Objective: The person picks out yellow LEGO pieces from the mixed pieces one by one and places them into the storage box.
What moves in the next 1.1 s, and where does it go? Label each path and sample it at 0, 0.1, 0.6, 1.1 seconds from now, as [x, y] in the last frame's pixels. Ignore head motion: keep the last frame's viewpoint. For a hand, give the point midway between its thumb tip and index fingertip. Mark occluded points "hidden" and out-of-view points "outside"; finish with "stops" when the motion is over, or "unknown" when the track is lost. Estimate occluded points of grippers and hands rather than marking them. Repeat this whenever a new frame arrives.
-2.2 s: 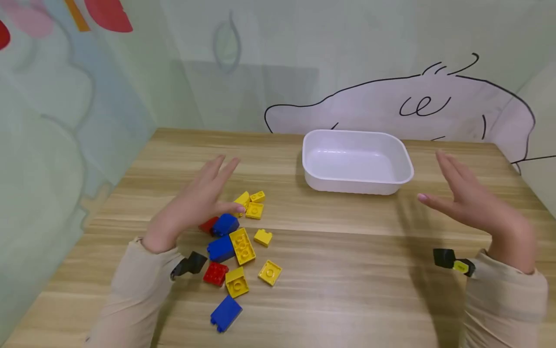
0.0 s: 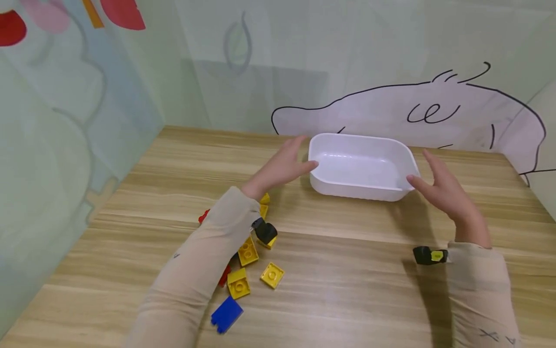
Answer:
left hand: [302, 150] [301, 150] [307, 155] [303, 162]

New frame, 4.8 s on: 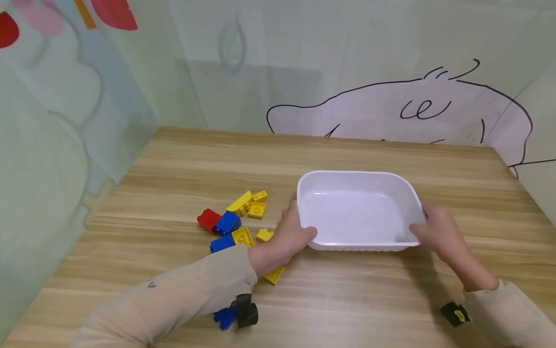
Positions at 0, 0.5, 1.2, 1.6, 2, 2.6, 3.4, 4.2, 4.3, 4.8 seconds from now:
white storage box: [361, 211] [361, 218] [363, 230] stops
left hand: [296, 214] [295, 220] [295, 229] [296, 230] [297, 230] [296, 228] [273, 204] [251, 186] [247, 186] [242, 194]
right hand: [402, 218] [404, 230] [408, 243] [408, 243] [408, 242] [409, 242] [408, 240] stops

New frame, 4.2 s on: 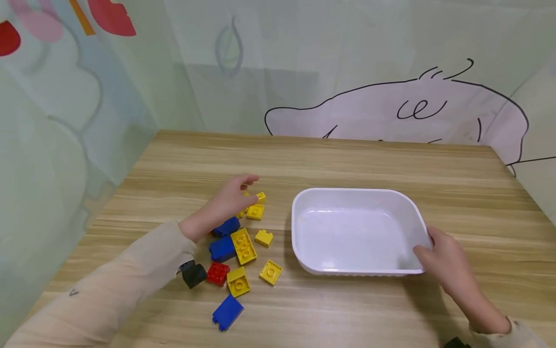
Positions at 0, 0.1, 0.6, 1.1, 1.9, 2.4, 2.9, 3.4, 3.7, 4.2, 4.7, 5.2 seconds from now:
long curved yellow LEGO brick: [242, 205] [242, 205] [242, 205] [246, 200] [246, 197] [247, 193] [250, 191] [261, 185] [272, 184] [285, 184] [303, 184] [317, 188]
left hand: [249, 188] [245, 188] [240, 196] [238, 200] [238, 197] [239, 194] [244, 192] [255, 188] [264, 187] [276, 187] [292, 188] [305, 189]

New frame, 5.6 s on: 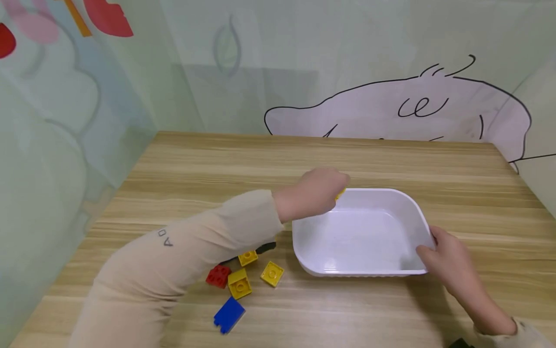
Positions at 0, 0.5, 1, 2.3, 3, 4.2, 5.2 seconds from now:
long curved yellow LEGO brick: [340, 194] [358, 200] hidden [378, 215] [377, 217] [375, 215] [367, 215]
left hand: [322, 193] [339, 198] [359, 199] [363, 211] [360, 215] [362, 212] [326, 189]

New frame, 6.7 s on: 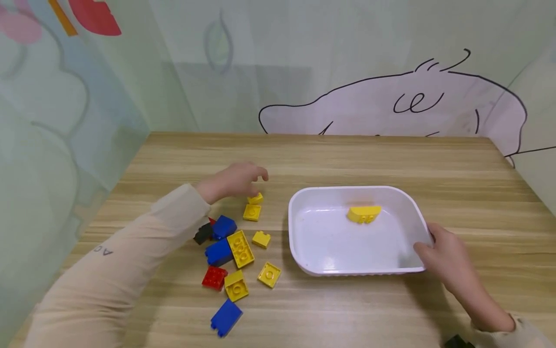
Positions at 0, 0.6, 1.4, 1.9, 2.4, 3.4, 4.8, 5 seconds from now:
small narrow yellow LEGO brick: [255, 198] [258, 197] [261, 196] [264, 192] [271, 184] [307, 183] [345, 194] [345, 197]
left hand: [254, 188] [253, 197] [254, 198] [257, 194] [264, 185] [298, 186] [333, 193] [334, 197]

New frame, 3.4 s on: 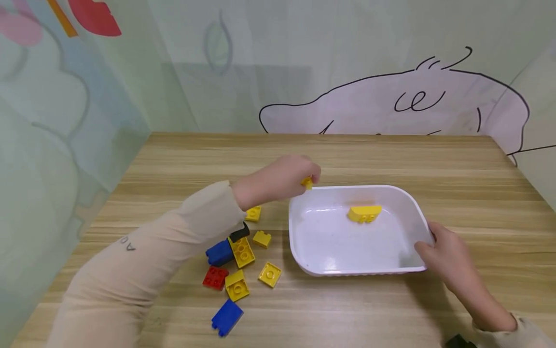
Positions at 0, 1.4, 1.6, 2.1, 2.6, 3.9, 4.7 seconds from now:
small narrow yellow LEGO brick: [308, 183] [346, 193] [346, 197] [346, 206] [349, 212] hidden hidden
left hand: [298, 185] [334, 193] [335, 196] [335, 205] [336, 206] [340, 212] unknown

